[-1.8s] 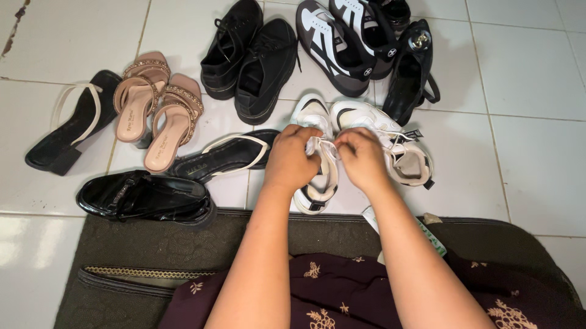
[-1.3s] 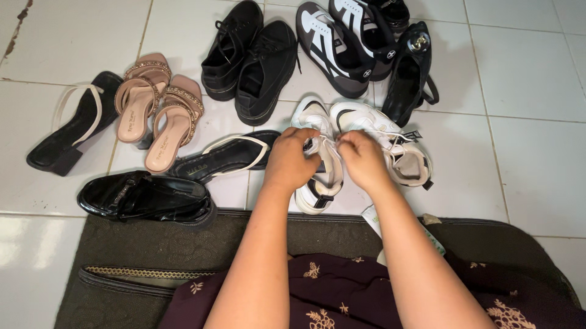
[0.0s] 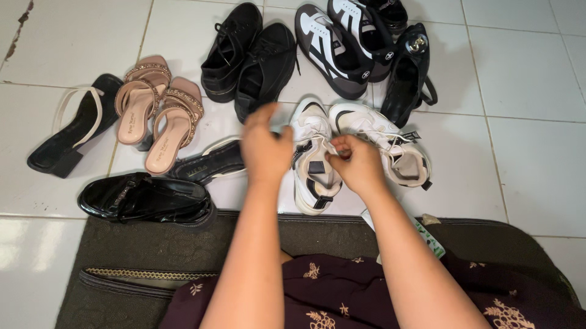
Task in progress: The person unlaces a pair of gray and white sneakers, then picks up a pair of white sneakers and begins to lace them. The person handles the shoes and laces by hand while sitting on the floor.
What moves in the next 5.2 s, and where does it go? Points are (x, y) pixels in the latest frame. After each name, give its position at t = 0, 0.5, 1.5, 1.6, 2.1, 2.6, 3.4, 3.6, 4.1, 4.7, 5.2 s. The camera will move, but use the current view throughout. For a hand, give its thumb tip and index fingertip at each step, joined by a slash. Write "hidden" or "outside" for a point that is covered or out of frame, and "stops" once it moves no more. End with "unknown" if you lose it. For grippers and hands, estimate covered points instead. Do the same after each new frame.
white shoelace: (309, 138) (321, 135) (313, 134) (312, 135) (323, 140) (326, 139) (328, 139) (327, 144) (323, 138) (282, 144) (319, 140)
left hand: (285, 126)/(275, 105) (317, 147)/(323, 142) (301, 130)/(302, 135) (299, 128)/(306, 133) (317, 149)/(325, 143) (318, 143)/(318, 137) (319, 141)/(320, 133) (323, 153)/(322, 143) (310, 135)/(308, 131) (264, 130)/(254, 115) (316, 164)/(310, 134)
right hand: (327, 157)/(333, 142) (339, 150)/(340, 136) (336, 153)/(339, 143) (335, 153)/(337, 143) (333, 153)/(337, 142) (332, 155)/(336, 144) (332, 155)/(337, 144) (332, 155)/(336, 145) (332, 156)/(335, 145) (333, 156)/(335, 145) (334, 162)/(324, 135)

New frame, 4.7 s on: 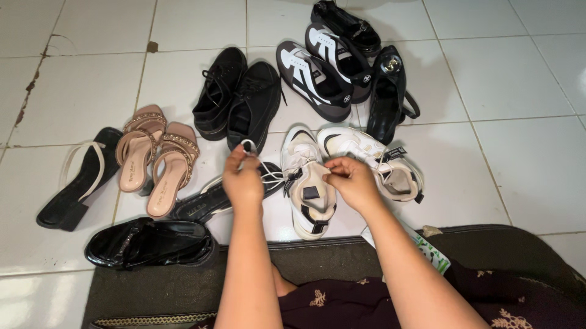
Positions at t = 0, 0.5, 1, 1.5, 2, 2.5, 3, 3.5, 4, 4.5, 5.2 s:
white shoelace: (273, 172) (306, 165) (307, 168) (326, 161) (322, 162) (306, 161) (306, 161) (311, 160) (311, 164) (303, 159) (309, 163)
left hand: (255, 161)/(245, 148) (308, 188)/(299, 159) (304, 190)/(297, 169) (304, 189)/(297, 169) (312, 179)/(290, 161) (301, 172)/(287, 162) (286, 176)/(284, 158) (304, 177)/(312, 160) (314, 171)/(311, 168) (284, 156)/(291, 156) (310, 173)/(309, 166)
right hand: (325, 177)/(326, 166) (325, 184)/(312, 159) (326, 188)/(320, 176) (351, 151)/(355, 153) (336, 161)/(354, 149) (323, 174)/(329, 153) (334, 174)/(336, 164) (328, 175)/(330, 167) (325, 173)/(326, 166) (325, 175)/(328, 167) (323, 178)/(324, 170)

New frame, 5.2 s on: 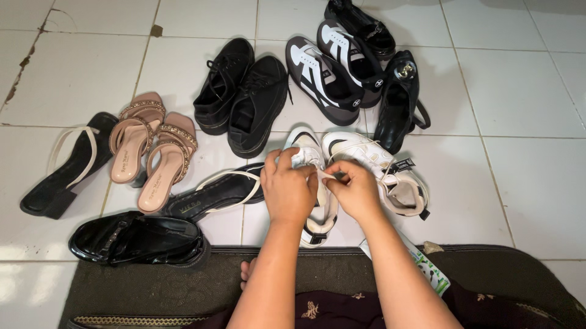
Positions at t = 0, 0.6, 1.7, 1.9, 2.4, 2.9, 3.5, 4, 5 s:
white shoelace: (313, 167) (312, 167) (310, 167) (311, 167) (304, 160) (314, 168) (310, 163) (313, 168) (303, 160)
left hand: (312, 177)/(313, 169) (312, 174)/(311, 171) (315, 180)/(314, 170) (314, 177)/(312, 173) (284, 159)/(281, 157) (313, 174)/(314, 164) (302, 168)/(299, 164) (314, 175)/(312, 166) (290, 157)/(287, 154)

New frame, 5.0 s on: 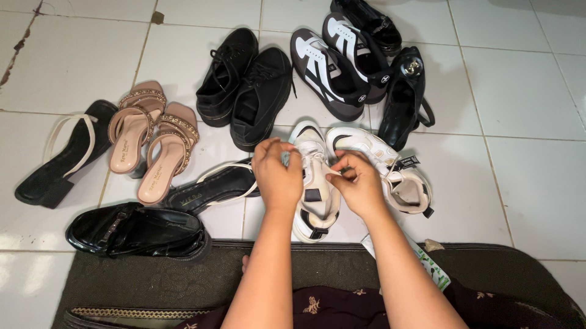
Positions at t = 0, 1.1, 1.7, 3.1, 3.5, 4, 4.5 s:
white sneaker with black heel tab: (313, 181) (313, 180) (318, 189) (315, 213) stops
white shoelace: (309, 155) (311, 153) (315, 156) (313, 177) (312, 177) (316, 175) (307, 180)
left hand: (295, 152)/(292, 149) (301, 166)/(295, 164) (301, 173)/(296, 171) (302, 185)/(293, 187) stops
right hand: (329, 178)/(335, 172) (334, 178)/(319, 162) (340, 178)/(329, 161) (328, 179)/(329, 174) (318, 185)/(319, 171) (329, 176)/(331, 174) (312, 188)/(316, 180)

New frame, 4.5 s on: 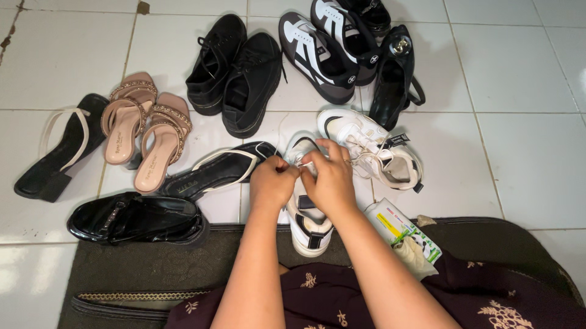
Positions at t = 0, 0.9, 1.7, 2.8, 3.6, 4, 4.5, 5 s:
white sneaker with black heel tab: (309, 194) (302, 178) (304, 179) (300, 179) (296, 182) (301, 184) stops
white shoelace: (299, 163) (294, 153) (301, 150) (294, 151) (296, 150) (309, 151) stops
left hand: (296, 169)/(288, 171) (289, 158)/(282, 158) (287, 156)/(281, 157) (285, 158)/(277, 158) (286, 156)/(280, 157) (288, 158)/(282, 158) (292, 160)/(286, 160) (291, 160)/(286, 159)
right hand: (304, 170)/(307, 162) (307, 157)/(309, 155) (319, 148)/(314, 147) (299, 157)/(301, 156) (302, 156)/(306, 156) (328, 150)/(325, 147) (306, 161)/(307, 154) (316, 156)/(319, 152)

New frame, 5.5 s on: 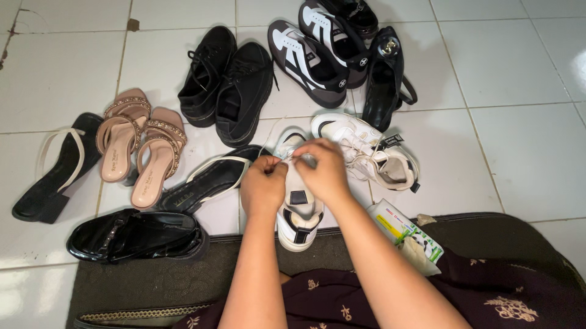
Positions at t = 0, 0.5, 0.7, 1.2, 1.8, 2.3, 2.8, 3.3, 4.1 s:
white shoelace: (288, 158) (287, 160) (292, 158) (302, 154) (312, 155) (292, 153) (292, 153) (289, 152) (301, 150)
right hand: (298, 162)/(298, 156) (297, 166)/(296, 162) (307, 158)/(305, 157) (326, 149)/(320, 148) (349, 149)/(343, 147) (298, 174)/(306, 149) (328, 167)/(332, 156) (326, 174)/(297, 152) (322, 148)/(328, 157)

